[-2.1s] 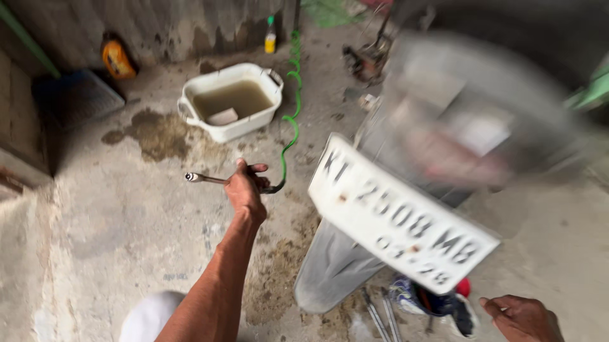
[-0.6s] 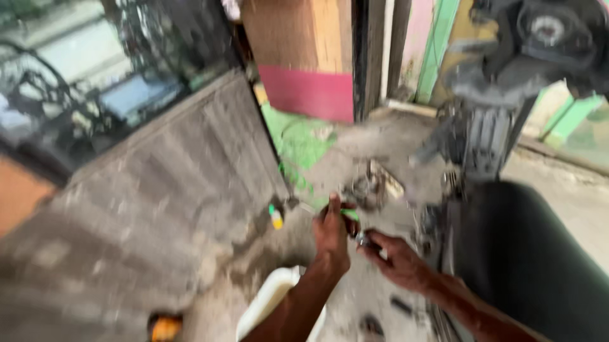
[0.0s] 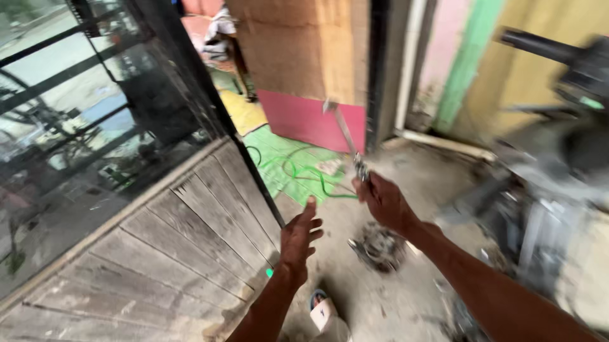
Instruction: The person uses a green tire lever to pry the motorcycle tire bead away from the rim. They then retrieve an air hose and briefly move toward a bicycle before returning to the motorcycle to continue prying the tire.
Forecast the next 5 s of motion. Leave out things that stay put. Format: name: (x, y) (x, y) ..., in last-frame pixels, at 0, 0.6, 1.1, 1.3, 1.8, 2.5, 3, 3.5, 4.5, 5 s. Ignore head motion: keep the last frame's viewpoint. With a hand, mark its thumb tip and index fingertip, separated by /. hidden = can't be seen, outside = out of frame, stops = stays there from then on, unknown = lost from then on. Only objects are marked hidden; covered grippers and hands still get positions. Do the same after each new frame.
green coiled air hose with metal inflator: (344, 194) (256, 66) (219, 28) (206, 12) (156, 12) outside outside outside (139, 9) outside
left hand: (310, 205)/(314, 214) (287, 115)/(288, 130) (256, 74)/(246, 86) (237, 60)/(211, 65) (182, 44)/(179, 46) (124, 2)/(122, 3) outside outside outside outside
right hand: (361, 186)/(361, 189) (287, 61)/(286, 71) (241, 34)/(240, 42) (220, 29)/(220, 39) (168, 21)/(170, 30) outside outside outside outside outside/(83, 0)

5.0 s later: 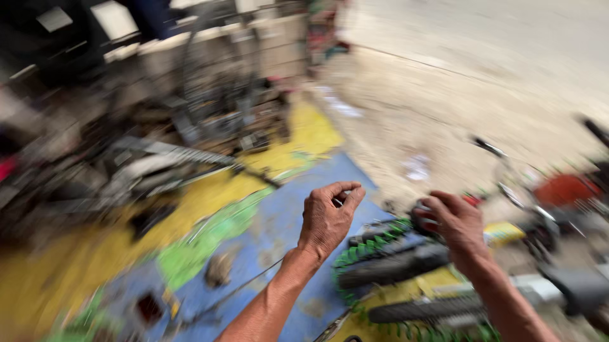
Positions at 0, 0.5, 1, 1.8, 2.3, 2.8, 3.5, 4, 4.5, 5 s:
left hand: (362, 193)/(358, 189) outside outside unknown
right hand: (434, 202)/(431, 196) outside outside unknown

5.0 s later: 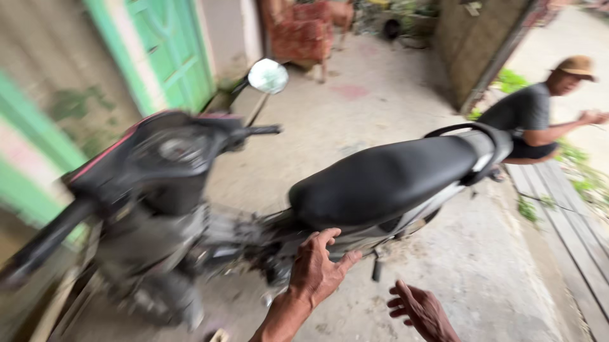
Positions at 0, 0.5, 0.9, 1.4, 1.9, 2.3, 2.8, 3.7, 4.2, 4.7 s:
left hand: (360, 257)/(336, 233) (452, 201)/(428, 185) (492, 154)/(471, 149) (511, 134)/(489, 133) (494, 129)/(462, 129) (482, 137)/(462, 147) (471, 141)/(458, 154) (479, 135)/(476, 144) (486, 135)/(474, 140) (492, 135)/(479, 137)
right hand: (400, 281)/(394, 296) (457, 199)/(439, 209) (495, 160)/(478, 172) (515, 134)/(498, 147) (526, 117)/(510, 130) (532, 114)/(514, 118) (533, 104)/(515, 110) (528, 109)/(511, 116) (498, 123)/(486, 126) (488, 130)/(476, 132)

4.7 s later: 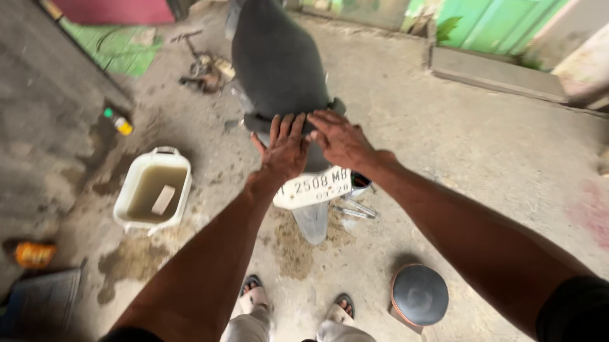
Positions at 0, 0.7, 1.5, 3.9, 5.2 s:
green-handled paintbrush: hidden hidden (388, 168) hidden (343, 176)
motorcycle rear wheel with black tire: hidden hidden hidden (355, 225) (311, 194)
left hand: (307, 139)/(302, 118) (316, 144)/(303, 116) (320, 127)/(297, 117) (352, 211)/(344, 212) (305, 205)/(284, 205)
right hand: (317, 136)/(314, 119) (322, 137)/(313, 119) (318, 129)/(312, 118) (339, 172)/(341, 175) (345, 179)/(343, 174)

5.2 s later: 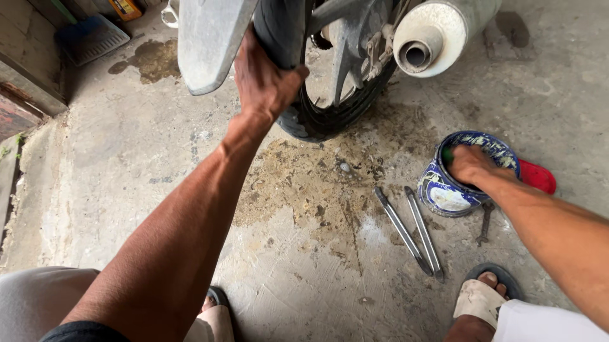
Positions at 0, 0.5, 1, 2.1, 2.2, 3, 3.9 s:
green-handled paintbrush: (448, 155) (411, 111) (346, 97) (343, 119) (348, 115) (340, 112) (466, 156)
left hand: (299, 67)/(256, 23) (305, 111)/(260, 79) (294, 100)/(263, 79) (302, 46)/(261, 37) (302, 68)/(240, 54) (300, 87)/(248, 67) (303, 89)/(249, 67)
right hand: (446, 162)/(450, 157) (403, 104)/(404, 106) (346, 95)/(343, 95) (341, 114)/(338, 112) (340, 112)/(337, 109) (336, 109)/(334, 106) (452, 158)/(471, 160)

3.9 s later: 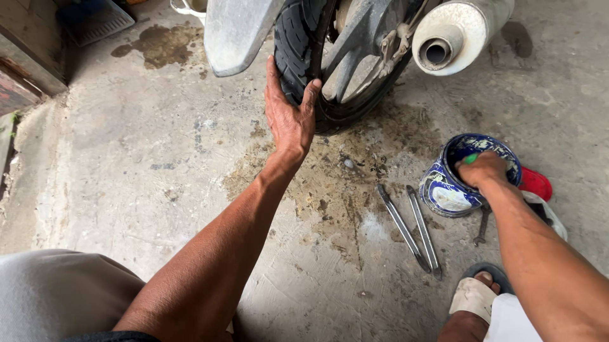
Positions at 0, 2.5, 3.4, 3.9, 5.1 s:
green-handled paintbrush: (470, 160) (469, 155) (471, 149) (527, 126) (378, 108)
motorcycle rear wheel with black tire: (341, 57) (351, 66) (344, 61) (343, 61) (344, 69)
right hand: (456, 160)/(474, 164) (452, 161)/(473, 165) (461, 159)/(466, 165) (512, 117)/(505, 124) (368, 99)/(366, 104)

